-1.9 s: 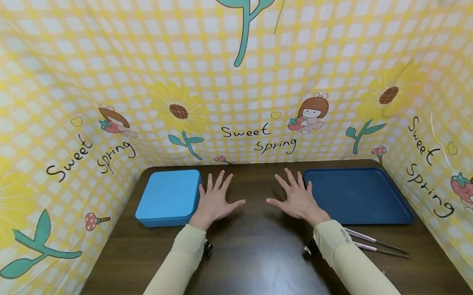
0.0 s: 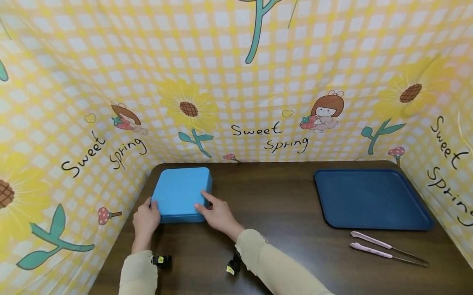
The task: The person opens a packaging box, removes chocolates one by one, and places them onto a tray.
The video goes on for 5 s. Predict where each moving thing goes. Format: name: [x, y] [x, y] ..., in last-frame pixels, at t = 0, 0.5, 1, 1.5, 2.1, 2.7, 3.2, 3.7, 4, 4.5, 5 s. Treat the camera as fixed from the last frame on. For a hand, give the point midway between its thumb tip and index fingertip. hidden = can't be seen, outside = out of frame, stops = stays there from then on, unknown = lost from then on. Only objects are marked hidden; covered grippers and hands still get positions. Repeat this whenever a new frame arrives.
blue square tin box base: [182, 200] [191, 202] [210, 202] [227, 203] [249, 204] [261, 205] [267, 208] stops
light blue square lid: [181, 191] [190, 193] [211, 193] [228, 194] [249, 195] [262, 196] [267, 198] stops
left hand: [146, 197] [157, 199] [177, 199] [195, 201] [217, 203] [229, 203] [235, 207] [237, 207] [237, 208] [234, 199] [234, 197]
right hand: [191, 196] [202, 200] [224, 201] [242, 202] [264, 204] [277, 206] [283, 208] [285, 209] [285, 209] [287, 195] [286, 193]

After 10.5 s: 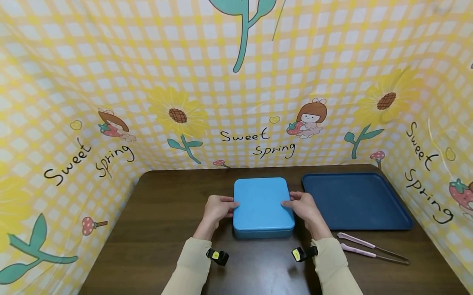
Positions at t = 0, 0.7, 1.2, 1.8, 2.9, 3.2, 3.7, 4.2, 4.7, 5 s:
left hand: [229, 201] [229, 200] [229, 200] [230, 200] [231, 197] [231, 196] [230, 196] [230, 194] [227, 191] [225, 189]
right hand: [278, 197] [278, 197] [277, 196] [278, 195] [278, 191] [277, 191] [278, 190] [278, 189] stops

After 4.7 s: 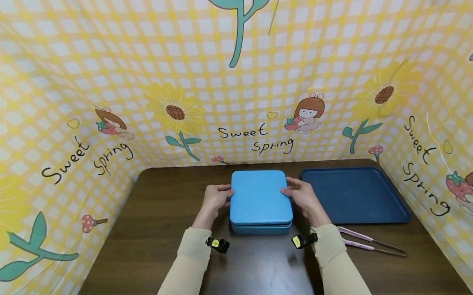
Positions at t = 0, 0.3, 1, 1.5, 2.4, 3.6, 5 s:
light blue square lid: [261, 197] [262, 195] [259, 192] [259, 189] [260, 182] [259, 172] [259, 185]
left hand: [226, 187] [224, 186] [222, 184] [222, 181] [223, 177] [222, 177] [223, 184]
right hand: [276, 182] [277, 182] [280, 181] [281, 179] [279, 174] [281, 174] [279, 183]

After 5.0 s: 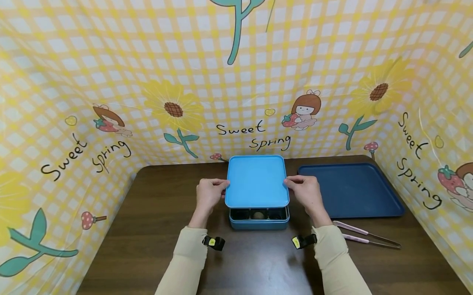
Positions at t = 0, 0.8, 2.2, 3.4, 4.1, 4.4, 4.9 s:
light blue square lid: [256, 181] [257, 182] [248, 180] [200, 190] [191, 198] [192, 201] [193, 204]
left hand: [222, 180] [221, 183] [212, 179] [167, 189] [159, 197] [161, 201] [162, 204]
right hand: [277, 179] [276, 181] [268, 176] [220, 187] [206, 196] [203, 201] [201, 203]

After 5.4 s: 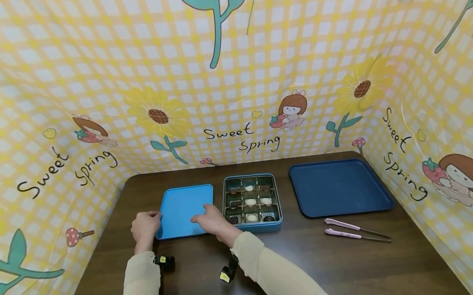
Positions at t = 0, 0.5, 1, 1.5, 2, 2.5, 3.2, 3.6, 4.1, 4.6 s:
metal tongs with pink tips: [358, 231] [358, 231] [358, 231] [358, 231] [358, 231] [355, 231] [356, 233] [350, 222] [324, 191] [295, 179]
left hand: [153, 212] [166, 189] [198, 182] [213, 191] [216, 197] stops
right hand: [191, 210] [196, 189] [240, 172] [298, 172] [328, 199] [337, 224] [339, 232] [335, 220] [310, 192] [282, 181]

